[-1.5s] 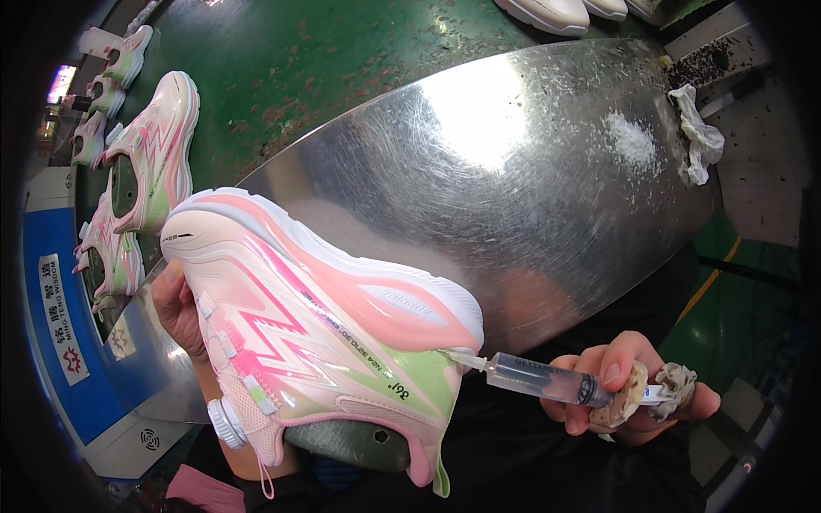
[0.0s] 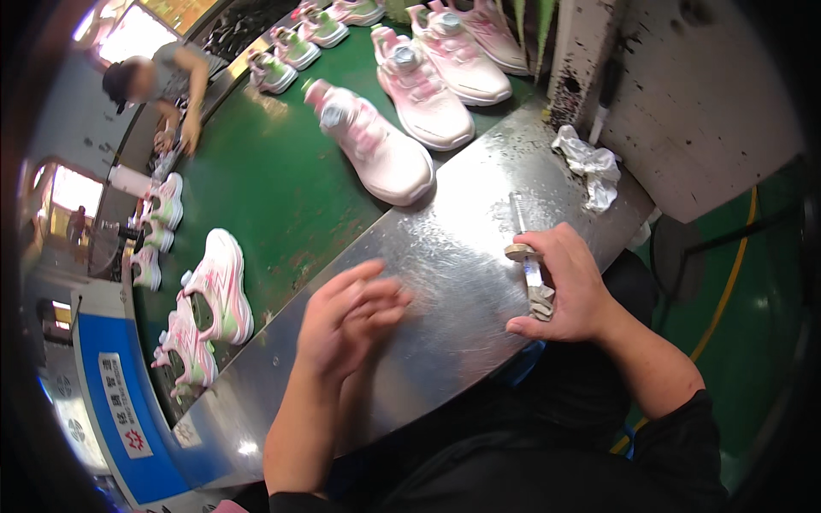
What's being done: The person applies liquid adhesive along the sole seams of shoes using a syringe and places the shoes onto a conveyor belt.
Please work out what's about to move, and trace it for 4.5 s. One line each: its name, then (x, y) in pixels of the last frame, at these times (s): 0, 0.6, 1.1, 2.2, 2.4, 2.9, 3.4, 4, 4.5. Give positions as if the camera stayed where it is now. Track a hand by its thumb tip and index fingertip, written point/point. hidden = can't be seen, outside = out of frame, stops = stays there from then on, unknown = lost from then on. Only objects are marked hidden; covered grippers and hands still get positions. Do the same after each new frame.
clear syringe with cloth-wrapped plunger: (527, 256) (520, 254) (531, 236) (524, 233) (549, 238) (564, 294) (434, 386) (351, 457) (339, 453)
pink and green sneaker: (376, 150) (376, 150) (380, 125) stops
pink and green sneaker: (219, 289) (219, 289) (219, 289) (259, 338) (299, 342) (306, 343) (294, 398) (281, 428) (276, 424)
left hand: (355, 283)/(376, 265) (384, 248)/(330, 176) (410, 180)/(383, 107) (281, 391)/(238, 359) (315, 418)/(261, 370) (250, 287)/(259, 282) (274, 393)/(257, 325) (311, 439)/(265, 372) (305, 438)/(265, 368)
right hand: (510, 324)/(523, 241) (500, 326)/(515, 240) (506, 319)/(528, 231) (507, 311)/(524, 227) (540, 319)/(553, 228) (571, 371)/(564, 259) (687, 473)/(430, 398) outside/(331, 473) outside/(320, 472)

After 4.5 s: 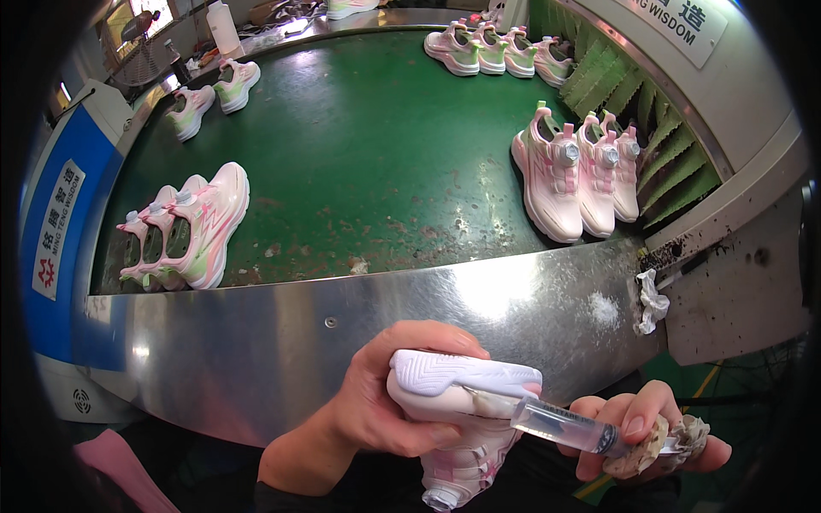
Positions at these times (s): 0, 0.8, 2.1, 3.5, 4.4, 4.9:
clear syringe with cloth-wrapped plunger: (590, 435) (574, 409) (558, 447) (523, 439) (545, 486) (603, 506)
pink and green sneaker: (464, 417) (446, 380) (400, 368) (364, 400) (422, 415) (452, 421)
left hand: (454, 437)/(464, 348) (410, 369)/(412, 287) (341, 275)/(380, 265) (307, 448)/(268, 389) outside/(437, 459) (505, 478)/(516, 419)
right hand: (724, 441)/(637, 430) (688, 441)/(597, 405) (642, 471)/(576, 448) outside/(540, 441) outside/(561, 487) unknown

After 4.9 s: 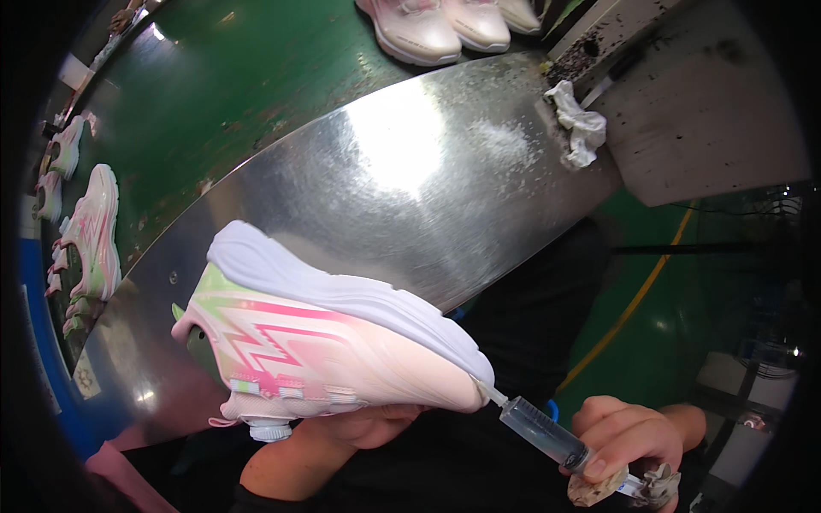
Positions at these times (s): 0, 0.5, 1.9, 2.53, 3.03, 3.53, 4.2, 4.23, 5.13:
clear syringe with cloth-wrapped plunger: (568, 450) (561, 427) (549, 228) (492, 203) (500, 199) (509, 192) (551, 240) (556, 235) (383, 403)
pink and green sneaker: (327, 340) (348, 312) (291, 349) (360, 17) stops
pink and green sneaker: (95, 231) (95, 231) (95, 231) (95, 231) (101, 212) (176, 277) (202, 264) (206, 265) (234, 353)
left hand: (414, 409)/(416, 318) (440, 363)/(434, 267) (344, 471)/(359, 381) (225, 199)/(234, 186) (103, 248)/(83, 235) (213, 380)/(143, 324) (137, 189)/(156, 168) (142, 193)/(165, 162) (238, 375)/(194, 250)
right hand: outside/(589, 476) outside/(574, 472) (508, 342)/(549, 237) (470, 287)/(504, 185) (458, 285)/(491, 184) (483, 293)/(512, 190) (564, 355)/(540, 208) (580, 359)/(547, 208) unknown

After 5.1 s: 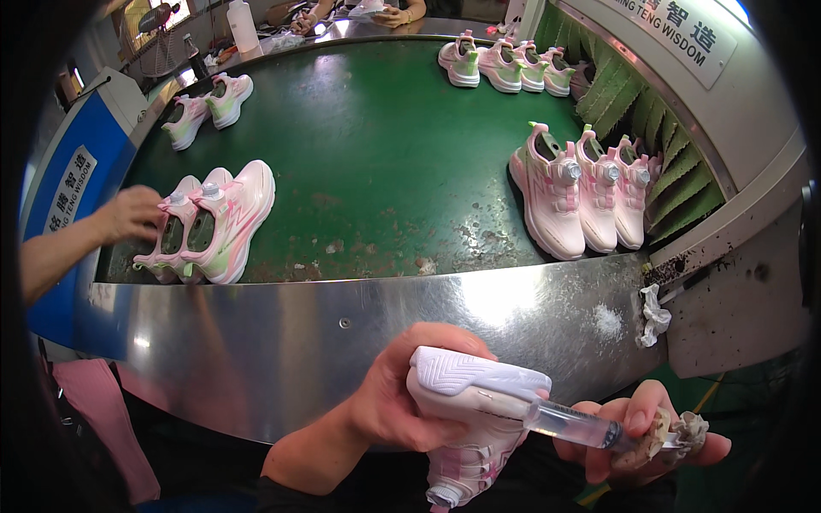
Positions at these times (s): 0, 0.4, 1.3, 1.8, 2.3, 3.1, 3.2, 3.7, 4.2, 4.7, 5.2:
clear syringe with cloth-wrapped plunger: (597, 432) (591, 431) (567, 416) (556, 429) (553, 459) (548, 443) (540, 436) (525, 445) (526, 478) (590, 512) (603, 505)
pink and green sneaker: (475, 417) (472, 414) (454, 375) (440, 362) (417, 367) (376, 389) (366, 389) (371, 409) (423, 418) (472, 426) (516, 416)
left hand: (460, 431)/(469, 347) (458, 434)/(475, 346) (422, 364)/(447, 297) (372, 320)/(415, 289) (351, 290)/(389, 275) (295, 323)/(325, 317) (289, 358)/(300, 334) (291, 452)/(297, 425) (388, 512)/(393, 459) (487, 487)/(501, 438) (530, 466)/(547, 397)
right hand: (719, 429)/(637, 426) (720, 437)/(639, 428) (673, 461)/(589, 415) (647, 474)/(574, 435) (635, 495)/(571, 465) (616, 493)/(560, 447) (603, 497)/(551, 443) outside/(532, 450) outside/(543, 480) unknown

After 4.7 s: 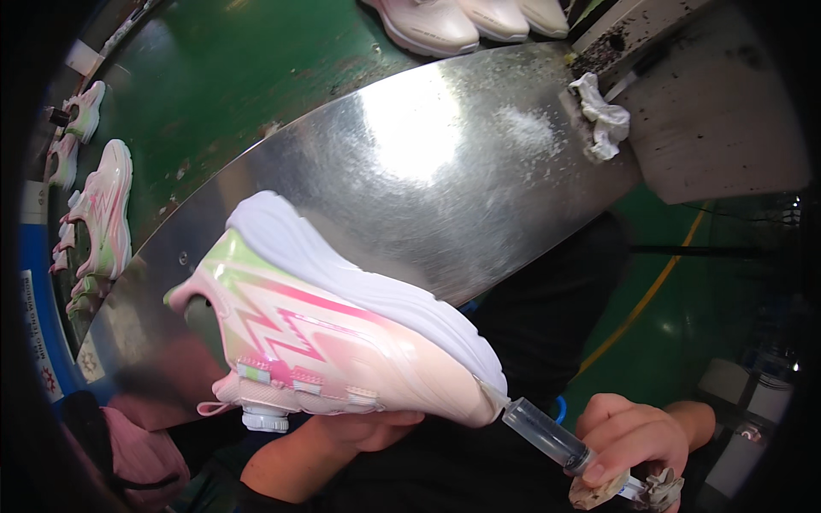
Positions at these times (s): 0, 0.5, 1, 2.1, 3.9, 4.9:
clear syringe with cloth-wrapped plunger: (568, 451) (590, 435) (552, 419) (531, 191) (551, 191) (535, 342)
pink and green sneaker: (333, 331) (370, 308) (362, 274) (305, 339) hidden hidden
pink and green sneaker: (104, 212) (104, 212) (104, 212) (104, 212) (206, 221) (191, 313)
left hand: (412, 409)/(424, 328) (454, 378)/(456, 257) (462, 336)/(471, 278) (312, 461)/(311, 368) (130, 259)/(128, 225) (226, 322)/(214, 182)
right hand: outside/(591, 482) outside/(603, 482) (540, 480)/(530, 464) (486, 279)/(530, 184) (520, 277)/(534, 172) unknown

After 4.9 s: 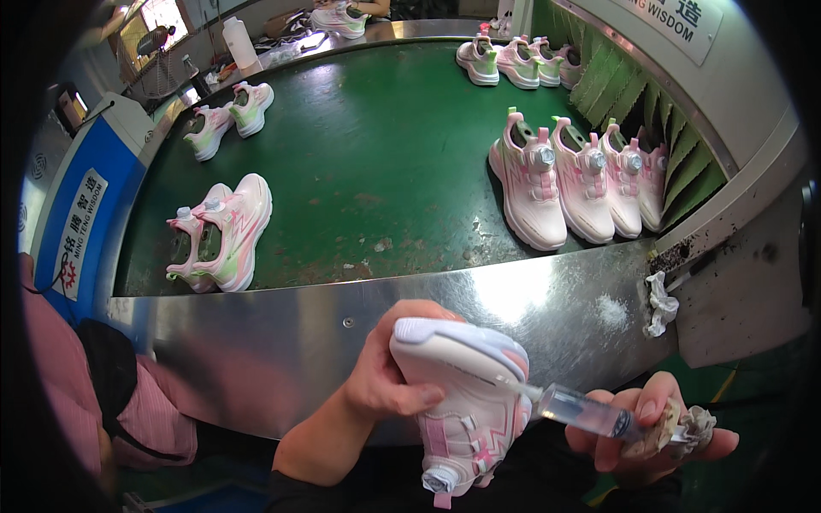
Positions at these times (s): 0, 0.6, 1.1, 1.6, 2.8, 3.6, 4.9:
clear syringe with cloth-wrapped plunger: (605, 421) (572, 428) (576, 423) (564, 409) (554, 455) (530, 436) (557, 508)
pink and green sneaker: (462, 398) (454, 419) (449, 404) (446, 373) (422, 370) (382, 391) (442, 418)
left hand: (437, 402)/(447, 316) (445, 433)/(462, 353) (434, 416)/(450, 336) (414, 366)/(440, 298) (353, 288)/(398, 278) (325, 413)/(307, 357) (445, 504)/(459, 451)
right hand: (727, 432)/(643, 414) (710, 438)/(615, 427) (701, 457)/(613, 427) (671, 444)/(590, 409) (630, 494)/(568, 462) (580, 508)/(542, 443) outside/(571, 511)

